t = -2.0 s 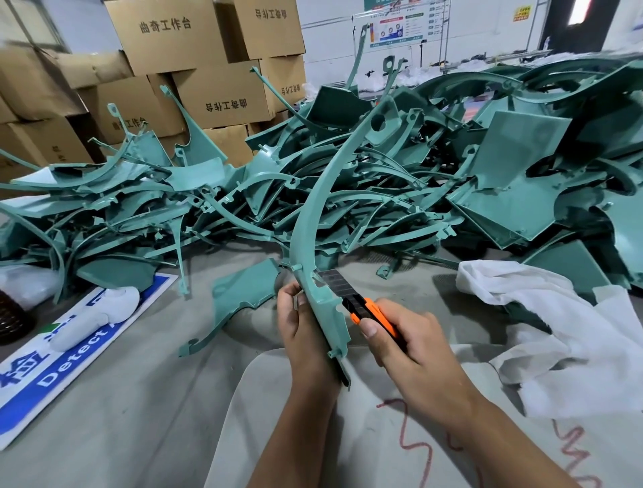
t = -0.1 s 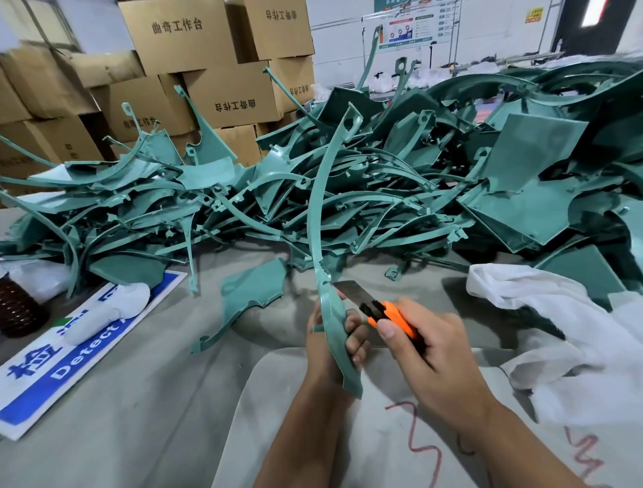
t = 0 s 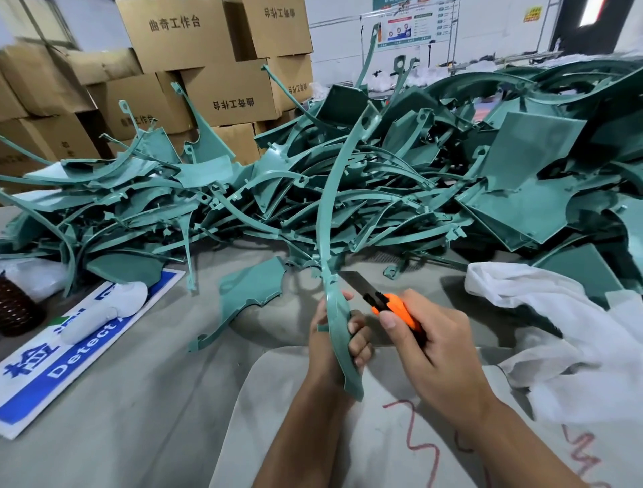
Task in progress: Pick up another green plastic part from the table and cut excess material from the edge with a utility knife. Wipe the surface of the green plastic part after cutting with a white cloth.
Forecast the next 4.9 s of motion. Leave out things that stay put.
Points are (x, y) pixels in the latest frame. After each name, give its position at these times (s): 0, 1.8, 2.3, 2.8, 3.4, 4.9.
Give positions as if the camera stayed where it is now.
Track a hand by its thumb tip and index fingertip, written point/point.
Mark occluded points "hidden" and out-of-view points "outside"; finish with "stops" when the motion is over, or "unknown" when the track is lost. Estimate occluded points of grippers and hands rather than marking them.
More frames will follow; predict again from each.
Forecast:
green plastic part: hidden (304, 296) (336, 292) (343, 286) (338, 268) (337, 268)
orange utility knife: (396, 310) (389, 338) (422, 330) (509, 347) stops
white cloth: (573, 342) (573, 342) (573, 342) (523, 325) (401, 348) (398, 293)
right hand: (382, 307)/(399, 332) (367, 338)/(379, 344) (400, 330)/(418, 309) (508, 339)/(544, 295) (400, 307)/(380, 291) (399, 298)/(399, 330)

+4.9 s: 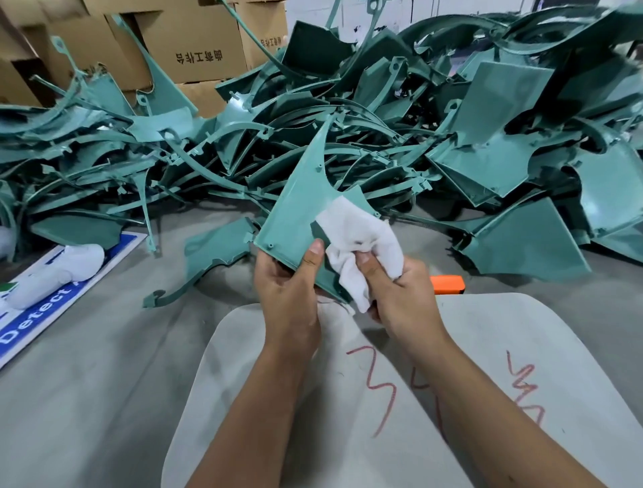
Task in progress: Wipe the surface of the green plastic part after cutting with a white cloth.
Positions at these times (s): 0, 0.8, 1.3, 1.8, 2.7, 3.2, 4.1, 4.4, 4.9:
green plastic part: (301, 221) (330, 229) (341, 236) (349, 253) (315, 226) (335, 252) (263, 232) (356, 281) (355, 281)
white cloth: (359, 241) (396, 224) (403, 228) (411, 230) (497, 200) (505, 209) (449, 235) (396, 233) (391, 252)
left hand: (320, 245)/(299, 228) (329, 253)/(326, 229) (321, 251)/(317, 231) (329, 256)/(333, 239) (310, 253)/(318, 254) (314, 264)/(324, 254) (260, 246)/(274, 240) (352, 290)/(357, 289) (342, 281)/(350, 265)
right hand: (363, 251)/(362, 281) (394, 231)/(364, 247) (396, 228)/(373, 231) (396, 238)/(383, 239) (508, 202)/(495, 220) (514, 193)/(505, 187) (467, 205)/(431, 225) (416, 214)/(393, 263) (389, 237)/(388, 263)

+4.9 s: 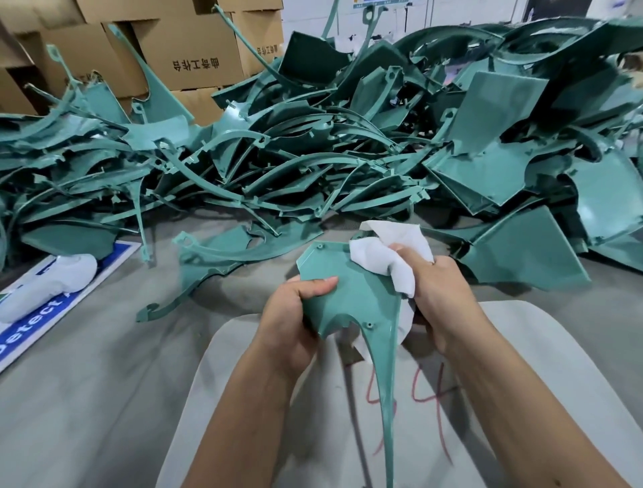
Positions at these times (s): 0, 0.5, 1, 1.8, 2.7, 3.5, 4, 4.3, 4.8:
green plastic part: (354, 292) (300, 266) (304, 271) (302, 257) (330, 272) (356, 318) (391, 336) (384, 332) (379, 322)
white cloth: (390, 262) (359, 309) (362, 308) (353, 289) (407, 293) (372, 407) (379, 433) (377, 436) (378, 439)
left hand: (341, 292)/(348, 275) (300, 273)/(304, 265) (320, 280)/(330, 267) (310, 266)/(307, 255) (323, 276)/(335, 269) (350, 306)/(367, 287) (368, 313)/(378, 300) (365, 314)/(374, 298) (359, 307)/(368, 288)
right hand: (387, 247)/(386, 273) (349, 282)/(390, 314) (352, 264)/(382, 305) (350, 255)/(375, 296) (441, 213)/(411, 238) (378, 280)/(358, 261) (364, 269)/(399, 276) (358, 260)/(380, 275) (370, 252)/(370, 269)

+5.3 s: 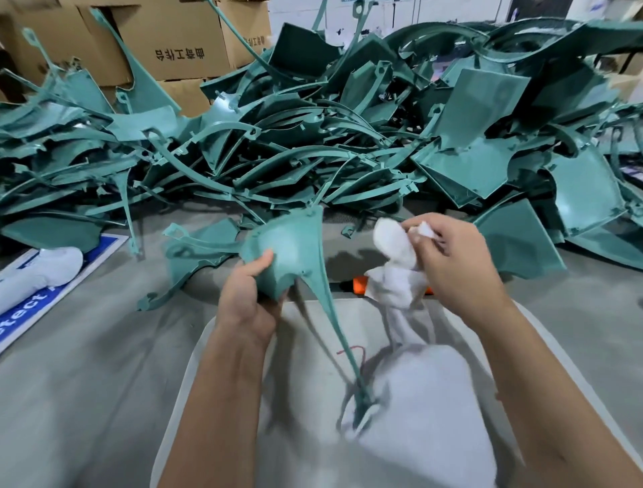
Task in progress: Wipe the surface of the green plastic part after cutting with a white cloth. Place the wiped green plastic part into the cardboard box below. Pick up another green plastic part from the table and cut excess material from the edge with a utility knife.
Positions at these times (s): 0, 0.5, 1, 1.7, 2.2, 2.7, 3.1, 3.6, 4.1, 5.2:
green plastic part: (293, 250) (227, 226) (283, 208) outside hidden hidden hidden hidden hidden hidden
orange utility knife: (362, 286) (362, 286) (362, 286) (362, 286) (362, 286) (362, 286) (362, 286) (371, 281) (342, 227) (418, 243)
white cloth: (417, 377) (420, 383) (455, 329) stops
green plastic part: (236, 241) (236, 241) (236, 241) (236, 241) (236, 241) (236, 241) (236, 241) (276, 228) (277, 230) (345, 255)
left hand: (278, 255)/(276, 246) (220, 241)/(220, 234) (272, 236)/(265, 212) outside unknown
right hand: (416, 231)/(401, 241) (393, 343)/(377, 317) (364, 242)/(355, 236) outside outside outside (380, 288)/(378, 286) (381, 275)/(371, 268) (339, 240)/(338, 218) (375, 240)/(392, 236)

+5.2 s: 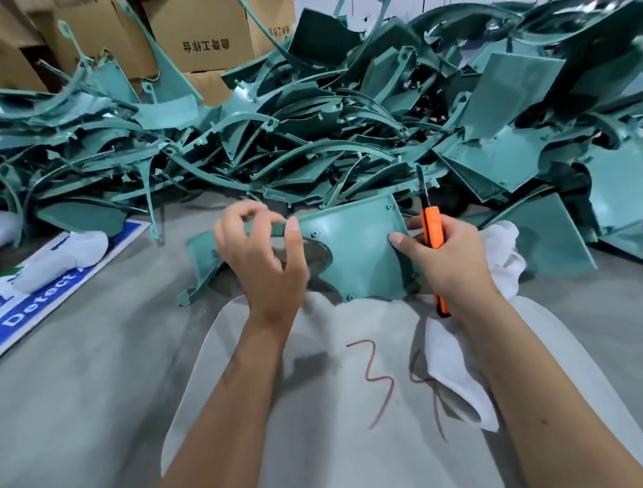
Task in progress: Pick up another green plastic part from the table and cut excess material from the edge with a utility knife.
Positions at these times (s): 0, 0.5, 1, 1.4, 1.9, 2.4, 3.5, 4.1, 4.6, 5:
orange utility knife: (434, 236) (422, 234) (402, 221) (357, 242) (372, 235) (392, 225) (388, 224) (399, 219) (388, 232) (378, 241)
green plastic part: (357, 247) (349, 236) (338, 232) (333, 221) (332, 228) (340, 234) (338, 241) (317, 246) (290, 245) (284, 243)
left hand: (291, 221)/(283, 225) (329, 235)/(342, 218) (332, 243)/(324, 280) (327, 241)/(321, 274) (329, 242)/(337, 244) (334, 247)/(340, 251) (330, 252)/(316, 253) (291, 227)/(284, 253) (261, 225)/(272, 229) (260, 226)/(265, 233)
right hand: (389, 233)/(407, 229) (386, 231)/(396, 235) (386, 227)/(387, 220) (354, 248)/(355, 258) (369, 239)/(371, 253) (388, 231)/(393, 242) (388, 228)/(389, 242) (400, 224)/(391, 218) (389, 236)/(381, 225) (384, 245)/(370, 235)

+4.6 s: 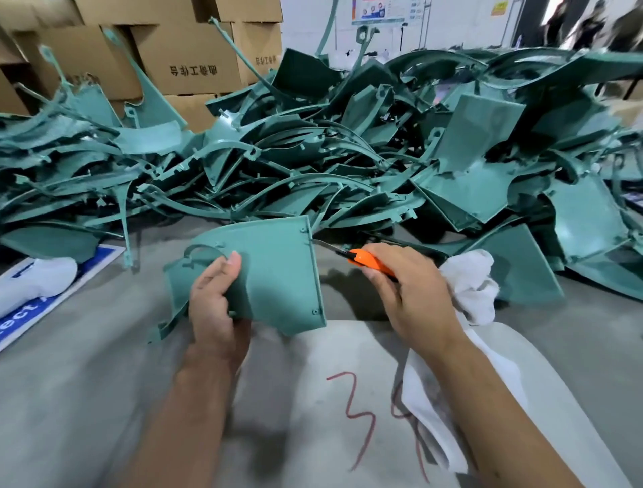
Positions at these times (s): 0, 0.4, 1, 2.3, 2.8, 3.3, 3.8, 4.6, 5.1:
orange utility knife: (369, 261) (359, 270) (350, 284) (371, 253) (376, 253) (373, 255) (345, 290) (425, 274) (409, 274)
green plastic part: (271, 272) (267, 270) (248, 262) (287, 288) (277, 279) (279, 280) (238, 250) (359, 230) (317, 286)
left hand: (241, 255)/(252, 258) (240, 255)/(245, 262) (214, 254)/(226, 256) (257, 264)/(274, 268) (244, 258)/(268, 256) (246, 261)/(266, 262) (205, 250)/(217, 242) (274, 249)/(333, 262) (297, 296)/(310, 309)
right hand: (369, 266)/(361, 254) (365, 274)/(351, 264) (354, 286)/(339, 277) (375, 256)/(368, 243) (378, 258)/(371, 242) (372, 260)/(365, 244) (352, 290)/(336, 281) (397, 243)/(389, 241) (414, 236)/(393, 264)

